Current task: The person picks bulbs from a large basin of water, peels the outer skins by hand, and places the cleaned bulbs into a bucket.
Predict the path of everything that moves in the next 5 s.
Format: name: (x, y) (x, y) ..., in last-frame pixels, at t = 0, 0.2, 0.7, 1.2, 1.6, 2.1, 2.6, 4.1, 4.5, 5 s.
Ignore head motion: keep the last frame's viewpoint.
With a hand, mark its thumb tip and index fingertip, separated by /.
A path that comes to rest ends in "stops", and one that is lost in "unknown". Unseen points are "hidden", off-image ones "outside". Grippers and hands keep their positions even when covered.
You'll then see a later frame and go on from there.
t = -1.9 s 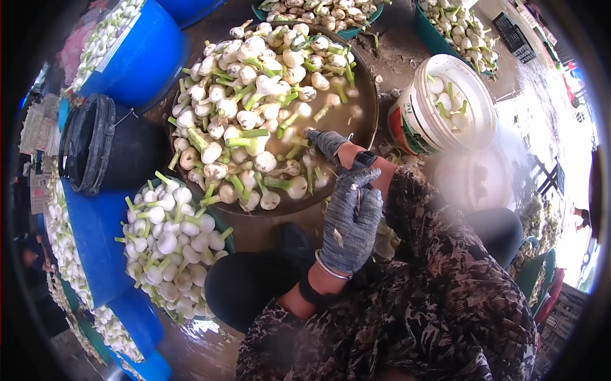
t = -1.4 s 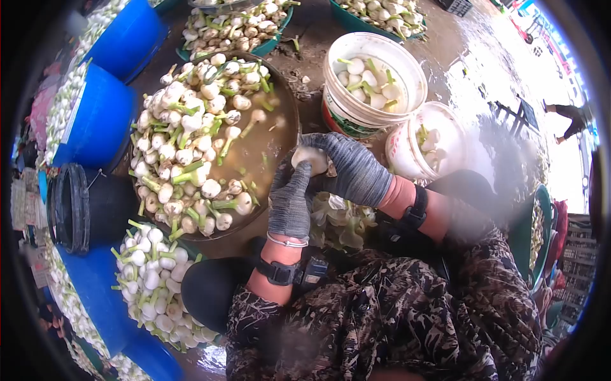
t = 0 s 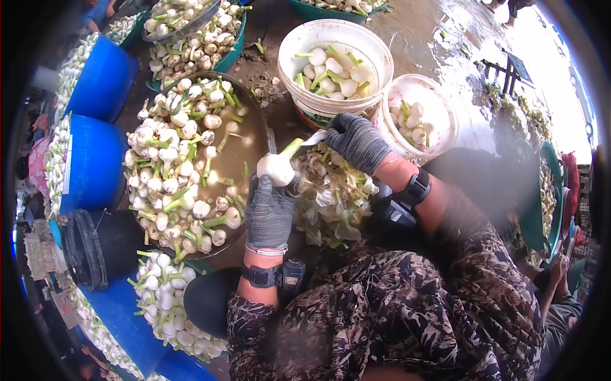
garlic bulb with green stem: (277, 169) (280, 169) (298, 182) (301, 182) (291, 182) (275, 165) hidden hidden hidden hidden
left hand: (261, 177)/(267, 158) (261, 178)/(272, 157) (313, 191)/(306, 162) (312, 195)/(298, 165) (307, 188)/(294, 160) (267, 172)/(273, 152) (300, 184)/(298, 165) (297, 175)/(286, 164) (287, 173)/(286, 158) (285, 164)/(293, 144)
right hand: (327, 135)/(333, 133) (323, 138)/(319, 125) (310, 170)/(311, 163) (309, 169)/(316, 161) (306, 177)/(311, 166) (332, 171)/(336, 158) (310, 69)/(320, 52) (290, 173)/(299, 161) (300, 164)/(302, 156) (315, 139)/(313, 131)

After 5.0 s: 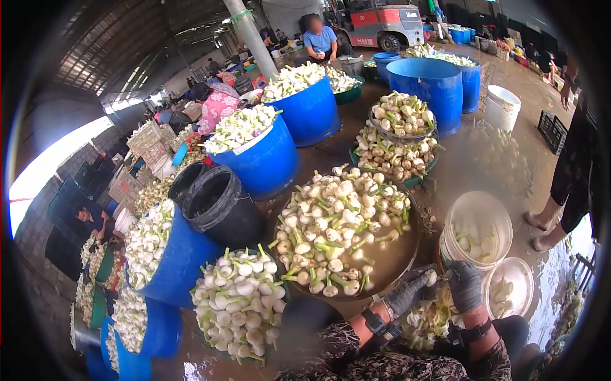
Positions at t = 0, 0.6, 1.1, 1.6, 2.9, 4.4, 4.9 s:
small garlic bulb with stem: (431, 277) (428, 285) hidden hidden hidden (444, 305) (441, 309)
left hand: (431, 273)/(438, 266) (429, 293)/(431, 272) (473, 293)/(476, 277) (481, 293)/(485, 271) (428, 306)/(439, 295) (441, 305)/(442, 288) (440, 317)/(444, 305)
right hand: (453, 269)/(455, 264) (435, 287)/(436, 285) (433, 287)/(435, 283) (447, 278)/(446, 276) (430, 302)/(435, 298) (441, 314)/(442, 314) (444, 302)/(446, 304)

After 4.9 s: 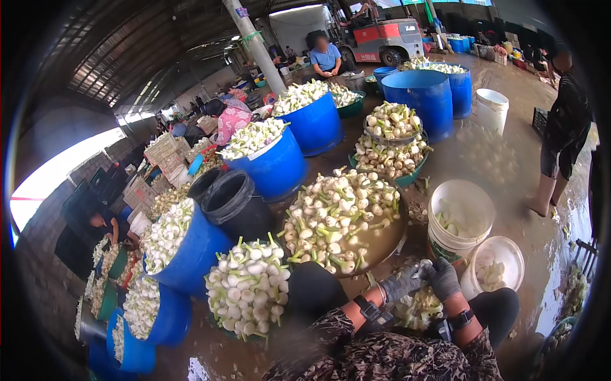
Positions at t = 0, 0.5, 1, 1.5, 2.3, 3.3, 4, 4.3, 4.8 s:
small garlic bulb with stem: (423, 273) (417, 269) (410, 264) (415, 259) hidden hidden hidden hidden hidden
large garlic bulb with stem: hidden hidden hidden hidden hidden (399, 242) (396, 240) (403, 243) (407, 261)
left hand: (421, 280)/(425, 270) (405, 262)/(412, 254) (407, 242)/(414, 238) (401, 238)/(404, 237) (379, 240)/(383, 237) (398, 245)/(398, 236) (391, 242)/(396, 235) (393, 240)/(404, 238) (408, 268)/(412, 255)
right hand: (424, 266)/(427, 269) (421, 268)/(419, 269) (415, 268)/(418, 272) (418, 267)/(424, 266) (386, 235)/(392, 233) (419, 242)/(421, 239) (434, 245)/(438, 246) (412, 247)/(415, 241) (414, 253)/(418, 252)

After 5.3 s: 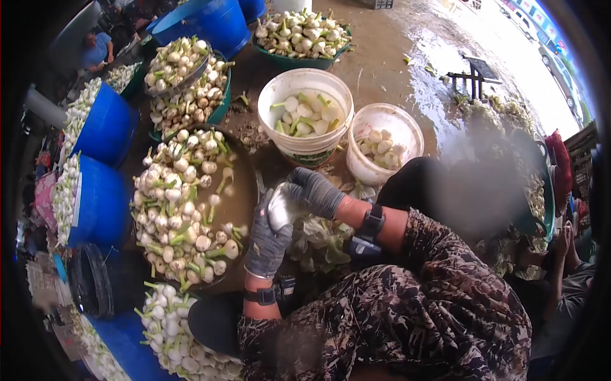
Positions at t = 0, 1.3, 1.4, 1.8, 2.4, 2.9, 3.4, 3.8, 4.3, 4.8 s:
garlic bulb with green stem: (227, 173) (227, 173) (230, 190) (241, 178) (271, 193) (275, 197) (269, 200) (275, 201) (271, 208) (282, 215)
left hand: (290, 221)/(271, 192) (234, 219)/(231, 211) (230, 222)/(227, 214) (226, 224)/(220, 214) (267, 199)/(257, 191) (270, 204)/(260, 191) (271, 198)/(258, 190) (268, 205)/(261, 187) (275, 206)/(265, 184) (295, 218)/(274, 183)
right hand: (284, 188)/(290, 187) (225, 182)/(227, 176) (219, 191)/(213, 184) (222, 167)/(226, 161) (282, 179)/(280, 172) (286, 174)/(289, 173) (278, 192)/(282, 187) (297, 157)/(300, 155) (280, 198)/(278, 191) (283, 193)/(287, 192)

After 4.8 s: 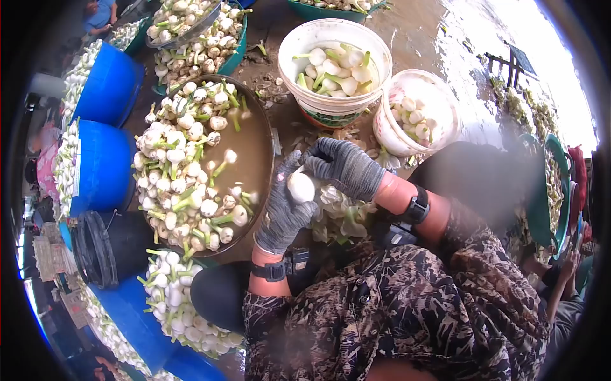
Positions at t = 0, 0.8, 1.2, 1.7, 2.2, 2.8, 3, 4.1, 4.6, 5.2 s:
garlic bulb with green stem: (301, 187) (291, 181) (299, 191) (298, 197) (300, 198) (287, 185) (287, 181) hidden hidden hidden
garlic bulb with long green stem: (230, 156) (230, 156) (230, 156) (230, 156) (230, 156) (230, 156) (230, 156) (230, 156) (247, 157) (274, 159)
left hand: (321, 202)/(297, 153) (306, 186)/(283, 160) (311, 197)/(294, 166) (268, 181)/(299, 179) (280, 185)/(296, 171) (228, 189)/(243, 192) (256, 181)/(268, 183) (250, 186)/(272, 198) (241, 195)/(254, 196) (245, 178)/(244, 162)
right hand: (306, 167)/(311, 164) (305, 183)/(314, 180) (321, 157)/(330, 153) (304, 213)/(315, 199) (315, 161)/(330, 171) (305, 197)/(304, 179) (301, 199)/(297, 181) (310, 68)/(308, 73) (222, 167)/(215, 150) (250, 161)/(250, 164)

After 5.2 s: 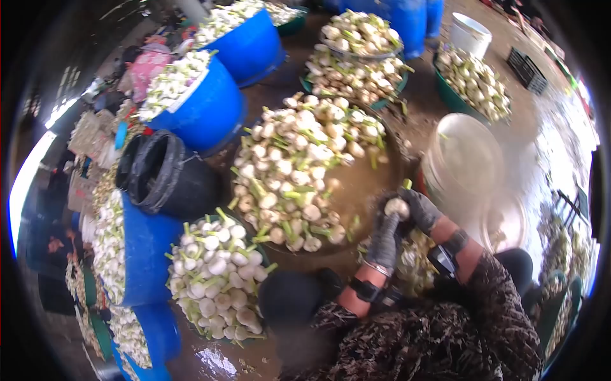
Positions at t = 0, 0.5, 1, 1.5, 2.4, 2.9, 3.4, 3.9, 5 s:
garlic bulb with long green stem: (396, 208) (409, 216) (415, 219) (414, 225) (420, 240) (416, 229) (415, 226) hidden hidden
left hand: (394, 211)/(392, 198) (418, 220)/(409, 207) (429, 224)/(422, 211) (431, 228)/(424, 203) (430, 253)/(431, 212) (429, 243)/(423, 207) (430, 236)/(427, 213) (404, 220)/(395, 205) (430, 223)/(426, 211)
right hand: (395, 199)/(389, 201) (441, 218)/(442, 210) (439, 221)/(442, 215) (456, 219)/(458, 211) (438, 234)/(438, 229) (434, 234)/(438, 231) (449, 220)/(457, 218) (447, 167)/(437, 174) (445, 213)/(439, 228)

